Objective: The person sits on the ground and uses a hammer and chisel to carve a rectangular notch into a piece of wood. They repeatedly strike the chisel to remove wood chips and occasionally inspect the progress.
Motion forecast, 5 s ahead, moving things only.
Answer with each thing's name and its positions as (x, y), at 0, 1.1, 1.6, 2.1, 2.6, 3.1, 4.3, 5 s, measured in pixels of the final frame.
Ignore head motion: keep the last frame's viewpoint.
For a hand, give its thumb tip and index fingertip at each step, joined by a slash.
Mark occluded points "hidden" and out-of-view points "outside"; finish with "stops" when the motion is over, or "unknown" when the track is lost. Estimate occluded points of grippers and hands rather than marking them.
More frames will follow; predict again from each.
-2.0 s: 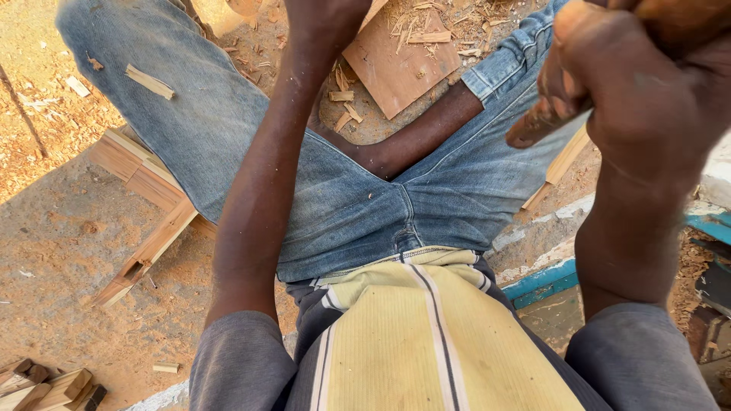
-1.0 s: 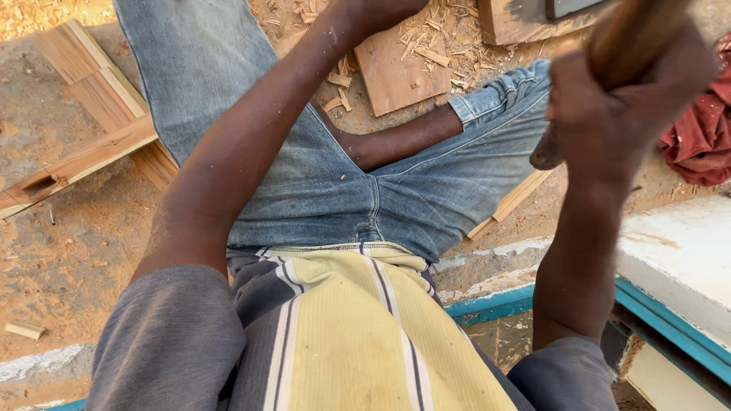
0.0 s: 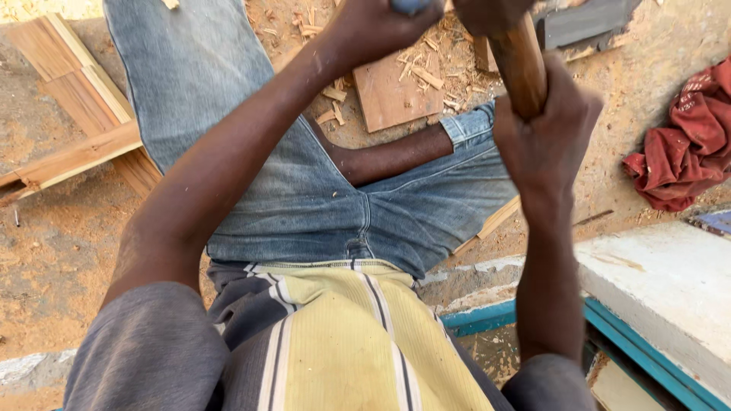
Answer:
wooden-handled adze hammer: (520, 63) (532, 168) (537, 177) (538, 174) (592, 157) (588, 69) (538, 159) (491, 152)
blue-handled wide chisel: (409, 6) (365, 30) outside outside (379, 8) outside (417, 21) outside
left hand: (435, 16)/(422, 7) (416, 19)/(384, 38) outside outside/(363, 19) (431, 12)/(402, 12) (430, 8)/outside (462, 26)/(419, 40) outside
right hand: (517, 100)/(524, 99) (498, 179)/(505, 182) (503, 195)/(509, 194) (505, 193)/(512, 189) (538, 152)/(559, 154) (530, 67)/(548, 71) (499, 159)/(506, 173) (460, 161)/(474, 171)

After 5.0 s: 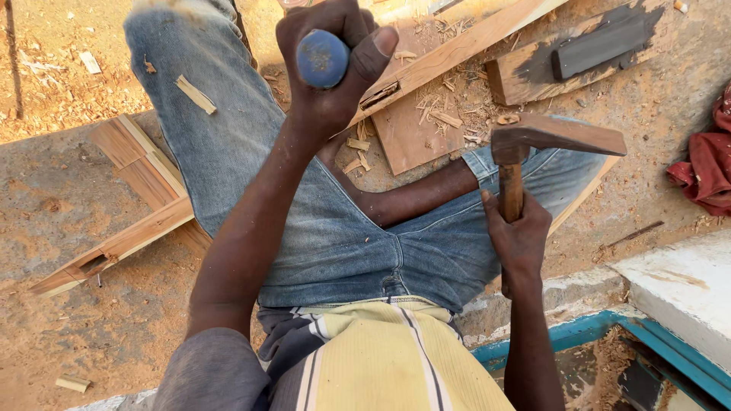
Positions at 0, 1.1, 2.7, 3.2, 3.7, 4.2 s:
wooden-handled adze hammer: (512, 183) (520, 190) (626, 189) (561, 132) (487, 182) (507, 194)
blue-handled wide chisel: (324, 62) (345, 52) hidden hidden hidden (374, 64)
left hand: (397, 49)/(363, 75) outside/(298, 27) unknown
right hand: (482, 194)/(497, 202) (492, 187)/(500, 205) (577, 158)/(582, 166) (501, 126)/(519, 127) (469, 199)/(482, 195) (477, 198)/(488, 211)

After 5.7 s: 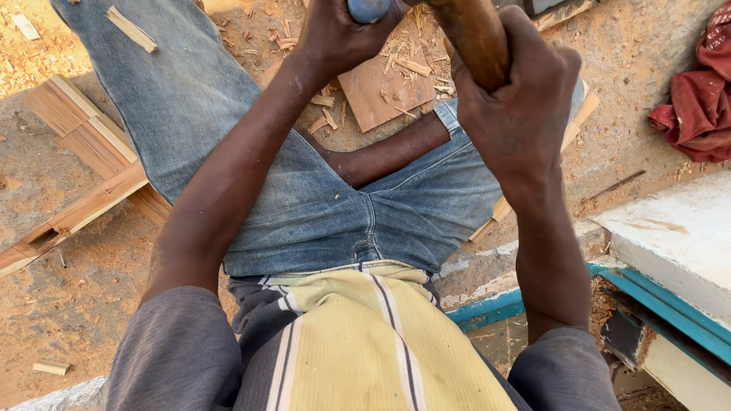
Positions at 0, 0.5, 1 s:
wooden-handled adze hammer: (474, 40) (466, 62) (528, 134)
blue-handled wide chisel: (368, 9) outside outside
left hand: (398, 13)/(384, 9) outside outside
right hand: (456, 46)/(480, 43) (458, 84)/(477, 89) (496, 133)/(504, 148)

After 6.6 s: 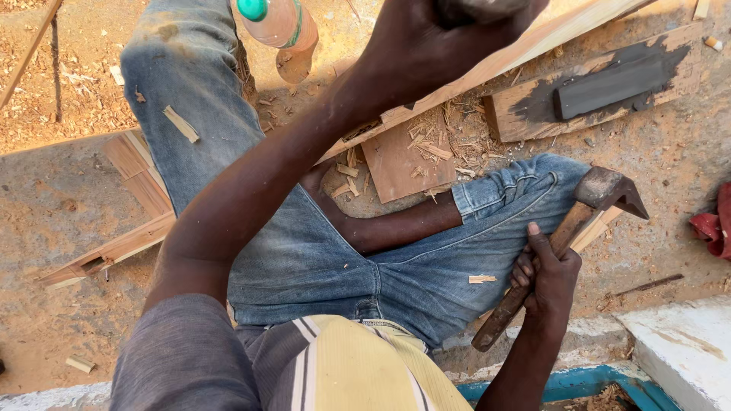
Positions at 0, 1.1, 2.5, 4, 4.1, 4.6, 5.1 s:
wooden-handled adze hammer: (560, 240) (631, 318) (592, 253) (667, 243) (643, 200) (531, 229) (543, 224)
long metal chisel with mushroomed head: (468, 11) (455, 99) (448, 105) (508, 55) (517, 53) (515, 74) (304, 124)
left hand: (497, 46)/(481, 15) (464, 133)/(464, 62) (461, 132)/(469, 73) (510, 77)/(519, 61) (503, 73)/(512, 53) (541, 93)/(544, 61) (376, 143)/(375, 134)
right hand: (535, 226)/(534, 250) outside (548, 237)/(551, 251) (700, 177)/(687, 209) (722, 114)/(699, 150) (501, 219)/(512, 232) (512, 207)/(525, 227)

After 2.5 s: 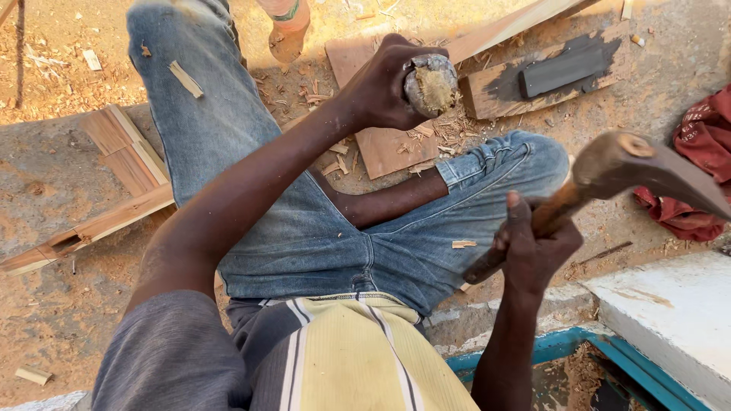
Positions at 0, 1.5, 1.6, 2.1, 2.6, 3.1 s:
wooden-handled adze hammer: (560, 205) (619, 189) (597, 152) (503, 201) (513, 196) (513, 187)
long metal chisel with mushroomed head: (428, 85) (476, 45) (483, 45) (484, 59) (295, 101) (294, 92)
left hand: (440, 110)/(447, 54) (479, 65)/(485, 51) (472, 63)/(479, 45) (507, 74)/(508, 48) (363, 120)/(363, 112) (344, 124)/(344, 106)
right hand: (522, 196)/(525, 209) (638, 130)/(630, 159) (651, 74)/(636, 106) (477, 193)/(487, 205) (486, 183)/(498, 201) (485, 181)/(495, 200)

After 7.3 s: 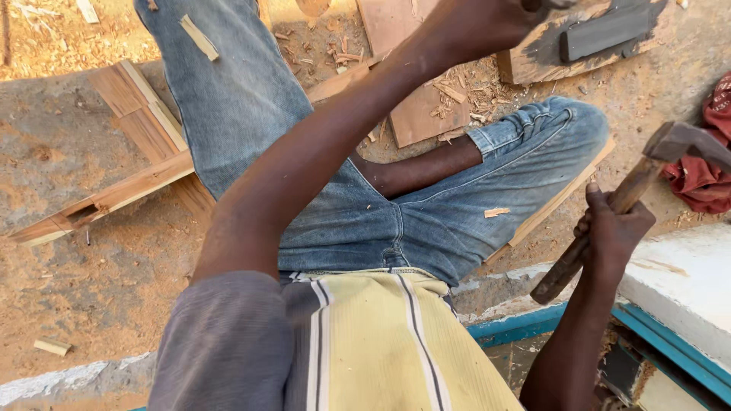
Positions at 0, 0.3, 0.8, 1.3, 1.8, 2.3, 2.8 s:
wooden-handled adze hammer: (617, 205) (585, 229) (585, 216) (585, 216) (585, 216) (585, 216) (569, 224)
long metal chisel with mushroomed head: (531, 7) outside (567, 58) (549, 69) (500, 37) outside (420, 74)
left hand: (531, 14)/(524, 7) (507, 18)/outside (663, 38)/outside (369, 71)/(367, 65) (456, 21)/(449, 17) (414, 22)/outside (422, 104)/(438, 39)
right hand: (589, 181)/(602, 195) (583, 199)/(590, 213) (616, 126)/(587, 90) (566, 70)/(527, 63) (472, 72)/(451, 77) (591, 196)/(605, 192) (558, 210)/(584, 226)

